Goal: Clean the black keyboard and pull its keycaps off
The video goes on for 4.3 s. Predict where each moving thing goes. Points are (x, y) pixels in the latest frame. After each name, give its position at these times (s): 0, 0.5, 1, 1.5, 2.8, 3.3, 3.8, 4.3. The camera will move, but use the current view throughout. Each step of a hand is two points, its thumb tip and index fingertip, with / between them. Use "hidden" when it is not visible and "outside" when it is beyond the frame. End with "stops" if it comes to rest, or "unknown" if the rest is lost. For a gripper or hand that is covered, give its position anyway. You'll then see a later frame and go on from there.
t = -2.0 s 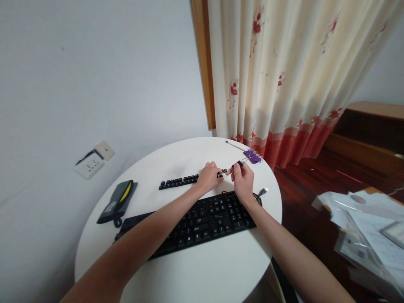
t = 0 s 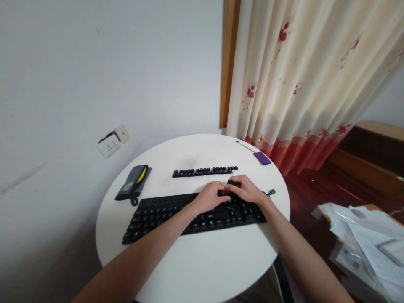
wire keycap puller: (232, 183) (231, 177) (234, 172) (235, 170) (259, 160) (259, 159) (244, 169) (239, 179)
black keycap: hidden hidden (230, 186) (230, 182) (236, 168) stops
left hand: (230, 199)/(228, 198) (230, 194)/(229, 191) (229, 189)/(232, 187) (227, 184)/(229, 181) (237, 172)/(235, 160) (235, 171)/(234, 160) (230, 170)/(231, 163) (237, 198)/(234, 192)
right hand: (227, 187)/(231, 193) (229, 177)/(231, 186) (231, 173)/(232, 182) (232, 171)/(233, 183) (260, 158)/(254, 167) (260, 159)/(254, 168) (241, 171)/(242, 180) (236, 182)/(242, 190)

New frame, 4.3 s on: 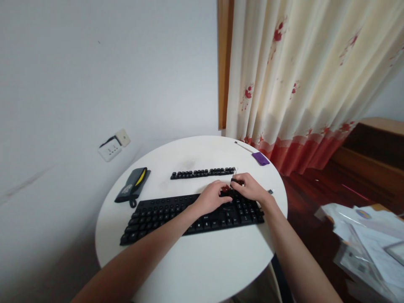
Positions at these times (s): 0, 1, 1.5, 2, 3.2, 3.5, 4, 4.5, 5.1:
black keyboard: (193, 215) (193, 215) (193, 215) (193, 215) (193, 215) (193, 215) (193, 215) (188, 216) (179, 218)
wire keycap puller: (234, 180) (234, 172) (232, 173) (260, 161) (256, 160) (257, 160) (251, 163) (254, 160) (236, 154)
black keycap: hidden (227, 185) (229, 188) (232, 172) stops
left hand: (232, 200)/(230, 194) (229, 188)/(229, 178) (231, 190)/(233, 187) (233, 176)/(233, 173) (238, 174)/(238, 172) (234, 172)/(236, 165) (229, 192)/(229, 186) (236, 233)/(237, 192) (225, 235)/(226, 190)
right hand: (232, 184)/(237, 191) (231, 172)/(230, 182) (230, 174)/(233, 184) (261, 158)/(254, 167) (257, 160)/(250, 168) (258, 160)/(250, 168) (250, 162)/(247, 172) (252, 162)/(250, 160) (234, 150)/(233, 155)

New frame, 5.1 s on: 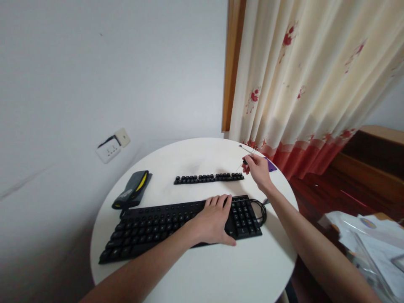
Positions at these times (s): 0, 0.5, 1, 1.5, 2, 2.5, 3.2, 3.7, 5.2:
wire keycap puller: (247, 159) (237, 184) (234, 194) (235, 186) (239, 180) (238, 179) (282, 161) stops
black keycap: hidden hidden hidden hidden (233, 194) (233, 196) (250, 178) (248, 175) (249, 174)
left hand: (236, 248)/(235, 197) (230, 209)/(233, 202) (233, 210)/(233, 205) (235, 207)/(232, 205) (233, 199)/(234, 193) (234, 198)/(237, 196) (251, 181)/(253, 180) (250, 178)/(248, 175) (250, 173)/(249, 174)
right hand: (245, 155)/(243, 160) (234, 186)/(233, 193) (233, 197)/(234, 204) (232, 189)/(234, 197) (237, 183)/(236, 189) (235, 179)/(236, 186) (285, 158)/(278, 162) stops

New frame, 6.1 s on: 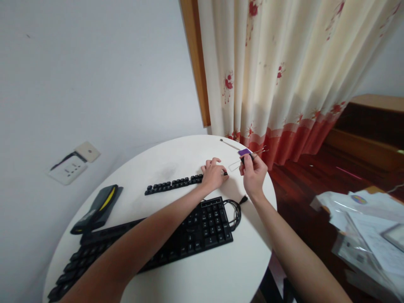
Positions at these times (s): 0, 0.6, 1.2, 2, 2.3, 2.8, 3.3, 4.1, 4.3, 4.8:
wire keycap puller: (247, 158) (244, 160) (207, 195) (210, 191) (210, 186) (211, 183) (210, 183) (237, 165) (246, 166) (260, 178)
black keycap: hidden hidden hidden hidden (205, 203) (206, 201) (207, 204) (205, 202) (206, 205) (226, 172)
left hand: (228, 177)/(226, 174) (228, 175)/(224, 168) (205, 202)/(209, 209) (213, 212)/(212, 209) (211, 208)/(211, 205) (207, 204)/(211, 201) (209, 206)/(212, 201) (208, 205)/(209, 201) (208, 207)/(209, 203) (228, 176)/(228, 172)
right hand: (247, 154)/(242, 160) (245, 157)/(240, 162) (205, 198)/(209, 206) (205, 192)/(212, 202) (206, 189)/(213, 198) (206, 188)/(210, 193) (204, 187)/(209, 194) (235, 163)/(233, 170) (246, 160)/(242, 168) (257, 176)/(252, 184)

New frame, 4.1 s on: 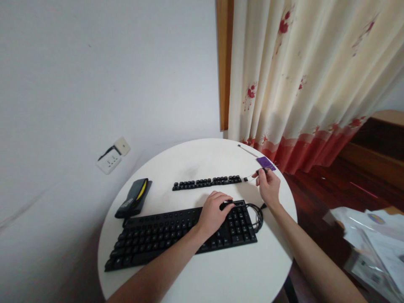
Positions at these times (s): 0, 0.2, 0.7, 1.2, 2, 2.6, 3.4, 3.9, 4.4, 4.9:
wire keycap puller: (262, 172) (270, 173) (283, 185) (283, 186) (282, 186) (281, 186) (281, 187) (279, 187) (254, 190) (246, 195)
black keycap: (231, 202) (233, 205) (248, 177) stops
left hand: (234, 205)/(234, 202) (235, 206)/(235, 203) (251, 180)/(251, 177) (253, 181)/(251, 178) (252, 180)/(252, 179) (250, 183)/(248, 173) (247, 181)/(247, 179) (246, 173)/(243, 169) (233, 208)/(236, 208) (234, 219)/(238, 212)
right hand: (261, 169)/(257, 176) (272, 168)/(266, 174) (281, 183)/(274, 190) (282, 184)/(276, 191) (280, 185)/(276, 191) (280, 185)/(276, 192) (279, 185)/(275, 192) (278, 186)/(274, 193) (252, 192)/(251, 195) (243, 197)/(242, 201)

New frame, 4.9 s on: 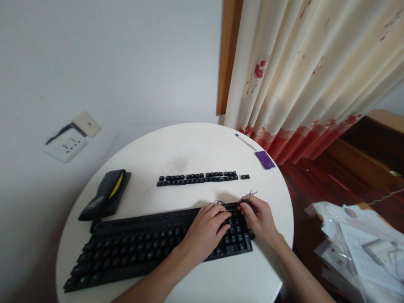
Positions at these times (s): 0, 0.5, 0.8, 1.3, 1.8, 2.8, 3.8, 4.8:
wire keycap puller: (244, 200) (241, 206) (242, 200) (245, 201) (249, 203) (272, 206) (269, 209) (249, 202)
black keycap: hidden hidden hidden (238, 216) (237, 216) (252, 201) (251, 175) (256, 177)
left hand: (229, 226)/(234, 218) (230, 226)/(234, 215) (235, 220)/(236, 213) (237, 219)/(238, 213) (233, 219)/(237, 211) (249, 203)/(252, 201) (252, 178)/(250, 176) (241, 222)/(243, 213)
right hand: (242, 203)/(239, 207) (239, 208)/(238, 213) (239, 202)/(240, 210) (243, 200)/(243, 208) (245, 204)/(243, 210) (271, 205)/(265, 215) (269, 209)/(262, 217) (247, 204)/(246, 212)

